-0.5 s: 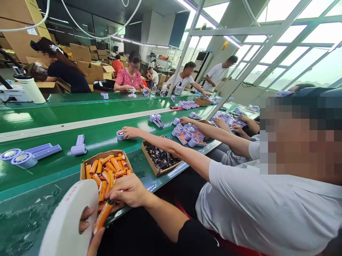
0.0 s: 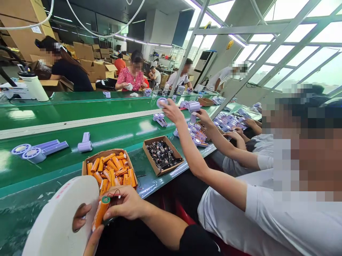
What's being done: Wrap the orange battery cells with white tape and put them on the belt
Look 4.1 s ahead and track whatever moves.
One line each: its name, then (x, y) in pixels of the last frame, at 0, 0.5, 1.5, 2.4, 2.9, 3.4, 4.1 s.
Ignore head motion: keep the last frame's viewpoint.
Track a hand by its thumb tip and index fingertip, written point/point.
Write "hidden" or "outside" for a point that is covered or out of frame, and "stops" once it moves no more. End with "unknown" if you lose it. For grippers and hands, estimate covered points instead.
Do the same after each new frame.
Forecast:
white tape roll: hidden (79, 197) (80, 193) (19, 229) hidden hidden (15, 229)
orange battery cell: (101, 212) (113, 179) (122, 169) (146, 169) (160, 167) (153, 162) (118, 140)
lilac handheld fan housing: (85, 143) (85, 143) (85, 143) (85, 143) (112, 132) (115, 143) (115, 145)
right hand: (99, 233)/(96, 209) (120, 179)/(116, 173) (119, 168)/(121, 168) (147, 170)/(151, 161) (154, 171)/(157, 163) (147, 168)/(148, 157) (119, 143)/(117, 139)

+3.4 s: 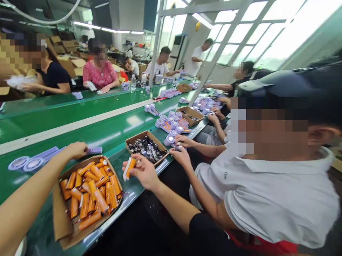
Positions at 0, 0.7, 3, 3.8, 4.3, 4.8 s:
white tape roll: hidden outside (13, 255) (44, 241) (49, 241) (52, 236)
orange battery cell: (129, 168) (96, 146) (127, 133) stops
orange battery cell: hidden hidden hidden (93, 192) (92, 202) (91, 206)
lilac handheld fan housing: (91, 151) (94, 151) (122, 133) stops
left hand: (96, 148)/(88, 151) (95, 149)/(97, 149) outside outside/(54, 238) outside/(61, 238) outside/(71, 232)
right hand: (128, 172)/(131, 159) (100, 148)/(98, 144) (90, 201)/(87, 186) (90, 197)/(93, 176) (90, 203)/(88, 186) (94, 206)/(79, 197)

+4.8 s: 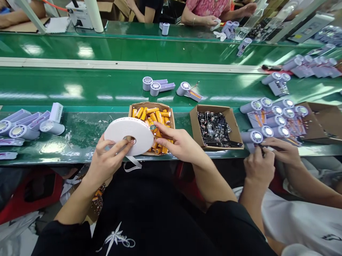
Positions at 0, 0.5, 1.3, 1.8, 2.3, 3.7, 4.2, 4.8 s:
white tape roll: (129, 137) (137, 132) (106, 133) (102, 132) (97, 132) (97, 132) (91, 135) (121, 135)
orange battery cell: (156, 137) (167, 128) (217, 137) (232, 152) (159, 73) (152, 92) stops
orange battery cell: hidden hidden hidden hidden hidden hidden (154, 103) (176, 127)
lilac handheld fan housing: (161, 87) (161, 87) (161, 87) (179, 86) (135, 88) (178, 85) stops
left hand: (120, 151)/(136, 143) (129, 147)/(143, 139) (116, 119)/(117, 111) (165, 94)/(167, 93) (137, 92)/(135, 94) (120, 109)/(121, 104) (100, 149)/(98, 136) (129, 150)/(123, 138)
right hand: (156, 138)/(147, 124) (158, 137)/(161, 119) (204, 142)/(221, 137) (223, 154)/(238, 150) (157, 84)/(157, 72) (150, 111)/(147, 111) (155, 95)/(152, 88) (179, 132)/(179, 130)

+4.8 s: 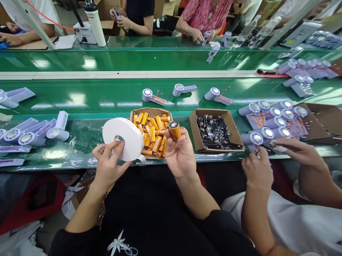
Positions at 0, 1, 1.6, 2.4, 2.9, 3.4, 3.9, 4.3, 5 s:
white tape roll: (123, 139) (129, 135) (130, 136) (94, 140) (95, 144) stops
orange battery cell: (175, 131) (162, 136) (160, 137) (200, 124) (195, 132) (191, 138) (188, 143) (169, 106) (135, 100)
lilac handheld fan housing: (183, 90) (183, 90) (183, 90) (183, 90) (212, 77) (158, 84) (127, 101) (125, 102) (130, 102)
left hand: (131, 154)/(125, 142) (128, 149)/(135, 137) (127, 150)/(138, 141) (104, 153)/(99, 139) (202, 95)/(207, 83) (146, 94)/(150, 92) (128, 107)/(127, 103) (130, 99)/(128, 98) (137, 98)/(136, 96)
right hand: (178, 135)/(178, 133) (155, 142)/(156, 131) (154, 143)/(157, 143) (202, 125)/(207, 118) unknown

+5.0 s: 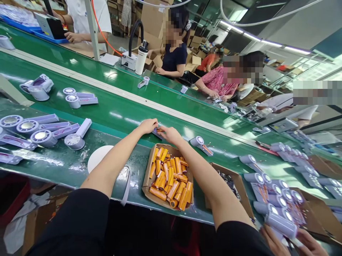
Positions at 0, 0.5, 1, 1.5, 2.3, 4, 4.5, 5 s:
white tape roll: (102, 161) (102, 161) (107, 162) (100, 151) (133, 172) (111, 158) (112, 164) (112, 164)
orange battery cell: (160, 131) (160, 132) (195, 145) stops
orange battery cell: hidden hidden hidden hidden (195, 169) (232, 186) (207, 189) (219, 173)
lilac handheld fan housing: (156, 131) (157, 130) (189, 141) stops
lilac handheld fan housing: (81, 101) (81, 101) (81, 101) (81, 101) (81, 101) (81, 101) (81, 101) (144, 124)
left hand: (159, 127)/(157, 125) (150, 133)/(151, 128) (106, 183)/(108, 170) (108, 174)/(103, 155) (125, 187)/(135, 177) (116, 178)/(116, 160) (118, 126)/(116, 117) (134, 128)/(138, 125)
right hand: (158, 134)/(156, 130) (160, 136)/(156, 131) (146, 180)/(142, 171) (147, 248)/(150, 239) (189, 161)/(186, 149) (230, 182)/(224, 168) (202, 187)/(196, 170) (214, 176)/(221, 165)

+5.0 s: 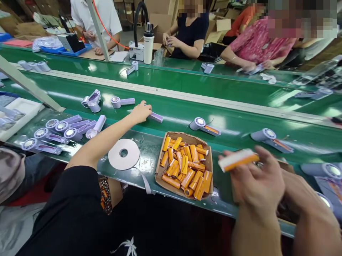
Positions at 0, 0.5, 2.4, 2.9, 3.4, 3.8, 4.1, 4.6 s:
white tape roll: (124, 154) (124, 154) (127, 143) (132, 153) (141, 164) (148, 167) (154, 169) (154, 169)
orange battery cell: (238, 160) (163, 115) (215, 141) stops
orange battery cell: hidden hidden hidden hidden (220, 152) (205, 163) (191, 172) (189, 179)
lilac handheld fan housing: (151, 114) (156, 120) (208, 134) stops
left hand: (144, 120)/(148, 117) (158, 118)/(158, 119) (132, 167)/(129, 150) (133, 173)/(133, 159) (136, 180)/(145, 170) (143, 180)/(152, 173) (147, 182)/(159, 176) (144, 181)/(162, 179)
right hand: (232, 163)/(245, 151) (163, 119)/(162, 112) (145, 223)/(154, 225) (165, 154)/(170, 151) (211, 155)/(216, 150) (209, 171)/(205, 158) (195, 178)/(189, 164) (185, 184)/(180, 168)

